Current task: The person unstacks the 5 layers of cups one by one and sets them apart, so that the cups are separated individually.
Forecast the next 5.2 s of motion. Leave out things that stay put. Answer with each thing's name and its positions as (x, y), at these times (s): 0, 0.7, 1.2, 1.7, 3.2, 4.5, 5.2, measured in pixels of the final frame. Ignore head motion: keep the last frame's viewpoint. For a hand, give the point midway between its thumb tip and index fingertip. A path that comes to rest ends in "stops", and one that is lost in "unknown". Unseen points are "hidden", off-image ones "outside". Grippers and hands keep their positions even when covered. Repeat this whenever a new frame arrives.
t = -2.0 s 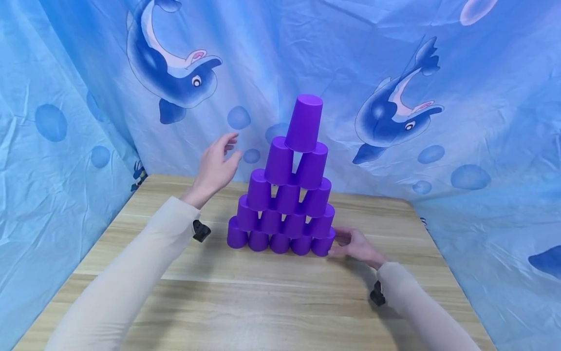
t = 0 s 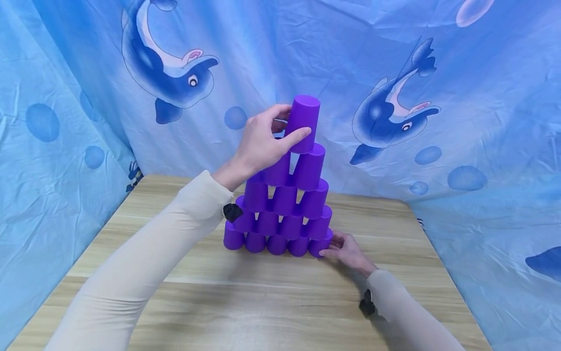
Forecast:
purple plastic cup: (302, 123) (274, 108) (228, 124) (191, 144) (120, 205) stops
left hand: (299, 119) (267, 103) (217, 118) (180, 141) (102, 205) (102, 187) (201, 159)

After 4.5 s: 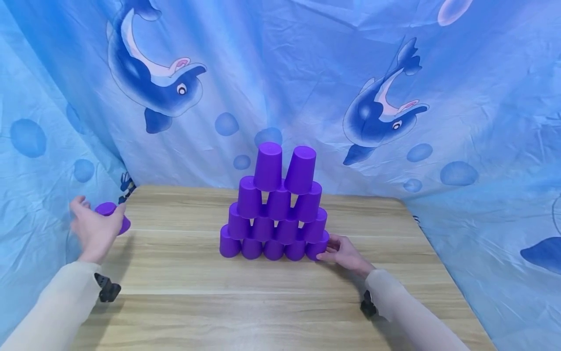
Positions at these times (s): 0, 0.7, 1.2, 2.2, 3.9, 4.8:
purple plastic cup: (268, 167) (268, 167) (268, 167) (268, 167) (201, 181) (166, 216)
left hand: (92, 201) (192, 167) (248, 160) (265, 162) (195, 177) (157, 212)

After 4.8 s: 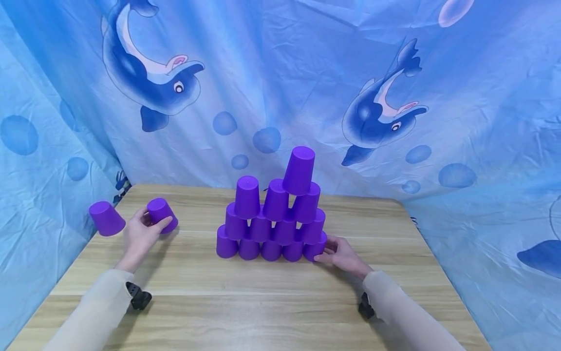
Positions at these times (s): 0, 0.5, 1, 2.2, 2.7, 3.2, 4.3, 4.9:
purple plastic cup: (162, 215) (148, 218) (145, 218) (137, 216) stops
left hand: (152, 212) (138, 215) (134, 217) (126, 216) (123, 216) (123, 214) (203, 161) (260, 162)

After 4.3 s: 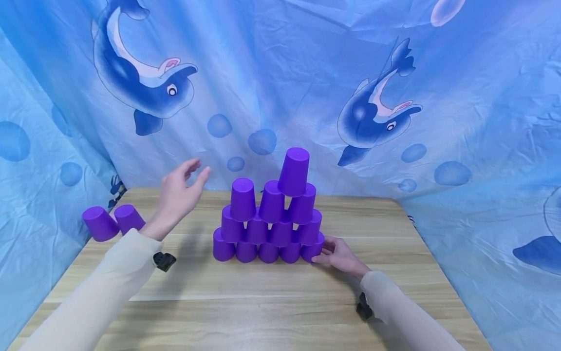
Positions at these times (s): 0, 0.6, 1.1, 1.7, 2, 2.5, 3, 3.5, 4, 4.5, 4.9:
purple plastic cup: (294, 172) (294, 172) (294, 172) (295, 170) (294, 169) (252, 147) (208, 159) (190, 184) (181, 205) (164, 216) (160, 218)
left hand: (197, 164) (254, 164) (274, 162) (295, 163) (294, 162) (250, 141) (203, 150) (184, 178) (172, 201) (154, 212) (149, 215)

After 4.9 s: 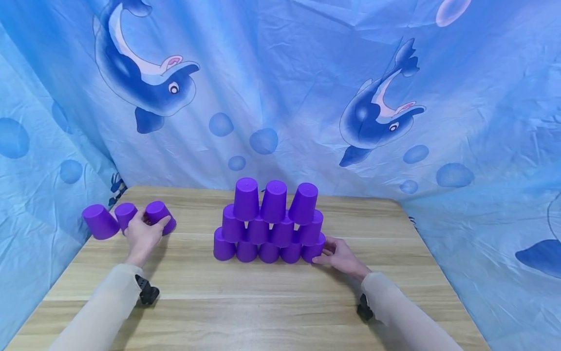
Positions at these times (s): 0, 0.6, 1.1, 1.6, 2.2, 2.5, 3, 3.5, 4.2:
purple plastic cup: (246, 199) (246, 199) (246, 199) (246, 199) (246, 199) (246, 199) (247, 198) (246, 198) (214, 188)
left hand: (149, 214) (148, 214) (147, 214) (144, 194) (206, 188) (225, 191) (237, 196) (243, 199) (211, 188)

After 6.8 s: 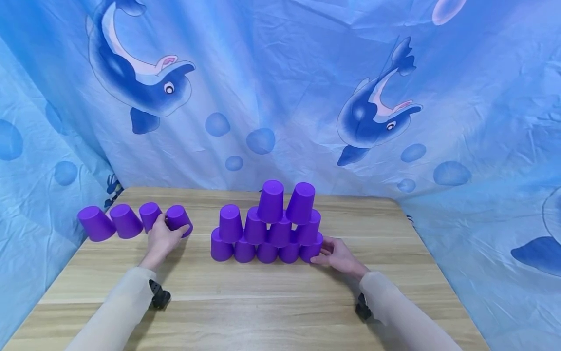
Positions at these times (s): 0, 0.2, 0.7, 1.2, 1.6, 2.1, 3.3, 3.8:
purple plastic cup: (271, 201) (271, 201) (271, 201) (271, 201) (271, 201) (271, 201) (240, 193) (184, 202)
left hand: (169, 221) (169, 219) (172, 198) (211, 186) (243, 192) (261, 195) (235, 191) (179, 202)

